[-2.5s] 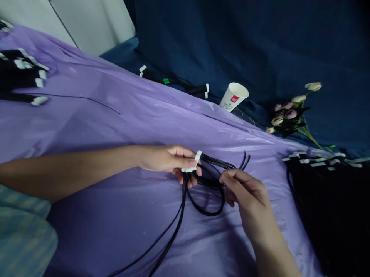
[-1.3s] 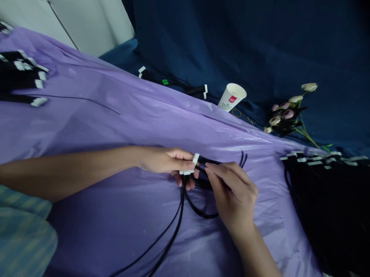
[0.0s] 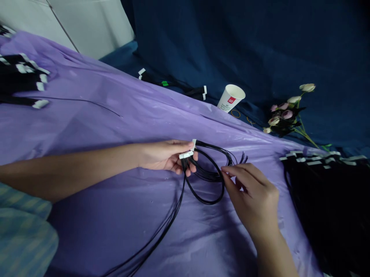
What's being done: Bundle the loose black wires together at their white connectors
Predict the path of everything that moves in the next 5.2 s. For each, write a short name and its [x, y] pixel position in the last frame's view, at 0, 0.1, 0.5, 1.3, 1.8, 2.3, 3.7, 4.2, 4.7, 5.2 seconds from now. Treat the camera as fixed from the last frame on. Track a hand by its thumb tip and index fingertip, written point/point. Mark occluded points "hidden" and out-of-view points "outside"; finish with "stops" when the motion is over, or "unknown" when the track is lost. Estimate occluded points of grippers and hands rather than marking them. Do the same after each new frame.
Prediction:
black wire bundle with white connectors: [198, 163] [198, 163] [199, 160] [199, 160] [199, 159] [200, 159] [198, 172] [197, 176] stops
left hand: [196, 144]/[194, 160] [196, 143]/[195, 159] [194, 139]/[199, 155] [195, 138]/[200, 154] [193, 139]/[200, 154] [193, 139]/[199, 153] [198, 155]/[197, 172] [198, 160]/[195, 176] stops
right hand: [226, 173]/[221, 171] [225, 174]/[221, 173] [207, 181]/[204, 177] [211, 175]/[211, 177] [224, 180]/[225, 183] unknown

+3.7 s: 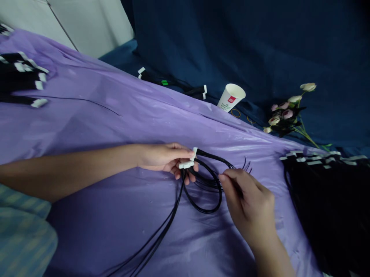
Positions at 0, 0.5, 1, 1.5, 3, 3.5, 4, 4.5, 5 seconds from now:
black wire bundle with white connectors: [198, 172] [197, 176] [197, 175] [197, 177] [195, 179] [195, 180] [196, 177] [196, 175] [198, 162]
left hand: [197, 154]/[196, 172] [197, 160]/[195, 176] [197, 159]/[195, 176] [196, 161]/[195, 178] [198, 167]/[192, 182] [198, 166]/[191, 181] [196, 161]/[192, 178] [195, 157]/[193, 174] [193, 142]/[196, 158]
right hand: [223, 178]/[221, 179] [220, 175]/[218, 175] [217, 175]/[216, 176] [215, 176]/[214, 177] [209, 179]/[200, 170] [207, 178]/[199, 173] [214, 175]/[212, 171] [221, 169]/[224, 170] [216, 177]/[225, 185]

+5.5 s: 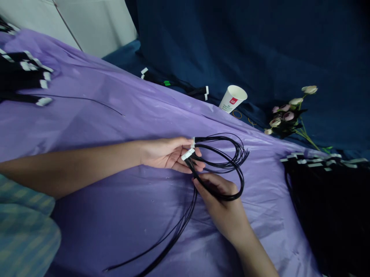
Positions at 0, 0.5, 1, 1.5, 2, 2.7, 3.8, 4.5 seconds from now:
left hand: [195, 141]/[200, 156] [195, 145]/[196, 159] [196, 145]/[196, 160] [196, 146]/[197, 161] [196, 148]/[198, 163] [197, 150]/[198, 166] [198, 147]/[194, 162] [201, 154]/[195, 166]
right hand: [195, 180]/[192, 185] [195, 174]/[193, 185] [201, 175]/[200, 183] [205, 178]/[205, 181] [206, 178]/[207, 169] [211, 177]/[207, 175] [293, 164]/[273, 161] [242, 170]/[240, 174]

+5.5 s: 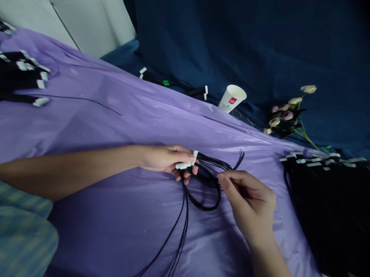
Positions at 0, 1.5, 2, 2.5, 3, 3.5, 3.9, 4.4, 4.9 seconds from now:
black wire bundle with white connectors: [197, 172] [196, 173] [196, 173] [196, 173] [196, 173] [196, 175] [196, 176] [196, 176] [196, 164]
left hand: [198, 161]/[194, 174] [196, 160]/[192, 175] [196, 161]/[192, 174] [196, 161]/[192, 174] [196, 160]/[191, 174] [198, 162]/[192, 177] [198, 163]/[192, 178] [198, 163]/[192, 178] [195, 147]/[192, 162]
right hand: [221, 177]/[219, 180] [222, 177]/[218, 174] [222, 174]/[217, 174] [220, 175]/[216, 174] [216, 175]/[221, 167] [213, 174]/[213, 172] [212, 173]/[211, 171] [211, 173]/[209, 171] [239, 167]/[239, 164]

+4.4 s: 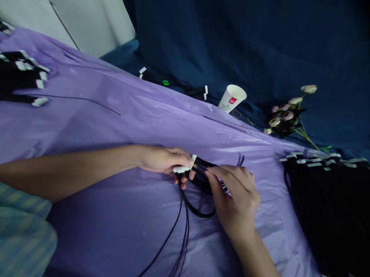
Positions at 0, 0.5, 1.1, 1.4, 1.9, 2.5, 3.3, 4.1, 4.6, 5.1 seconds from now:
black wire bundle with white connectors: [195, 176] [196, 164] [196, 158] [196, 157] [196, 158] [196, 156] [196, 162] [196, 172] [196, 174] [196, 178]
left hand: [197, 164]/[191, 179] [195, 148]/[192, 162] [193, 139]/[193, 153] [193, 139]/[195, 153] [193, 139]/[196, 153] [193, 137]/[196, 150] [195, 144]/[196, 159] [194, 158]/[194, 172] [195, 161]/[194, 175] [199, 166]/[195, 179]
right hand: [211, 174]/[208, 171] [238, 167]/[239, 164] [206, 176]/[203, 170] [205, 174]/[203, 173] [210, 175]/[210, 176] [240, 177]/[239, 175] [281, 170]/[288, 165] [225, 175]/[221, 174] [222, 177]/[218, 174] [212, 176]/[207, 173]

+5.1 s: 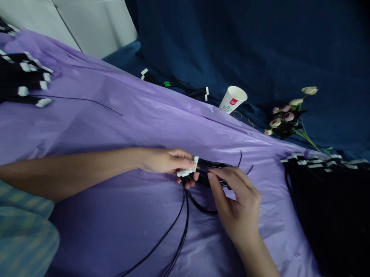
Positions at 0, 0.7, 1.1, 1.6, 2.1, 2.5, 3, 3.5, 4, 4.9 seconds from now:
black wire bundle with white connectors: [198, 178] [199, 179] [200, 166] [200, 161] [200, 162] [200, 162] [200, 164] [200, 171] [199, 174] [200, 175]
left hand: [201, 166]/[197, 180] [202, 166]/[196, 179] [199, 150]/[197, 163] [197, 144]/[199, 156] [197, 144]/[199, 155] [197, 146]/[199, 157] [195, 149]/[198, 159] [199, 157]/[195, 168] [197, 163]/[195, 173] [201, 165]/[197, 173]
right hand: [214, 177]/[209, 173] [213, 174]/[208, 172] [229, 171]/[238, 172] [201, 185]/[201, 183] [206, 183]/[202, 182] [214, 176]/[213, 180] [284, 171]/[274, 167] [292, 177]/[279, 178] [235, 180]/[236, 185] [234, 179]/[234, 190]

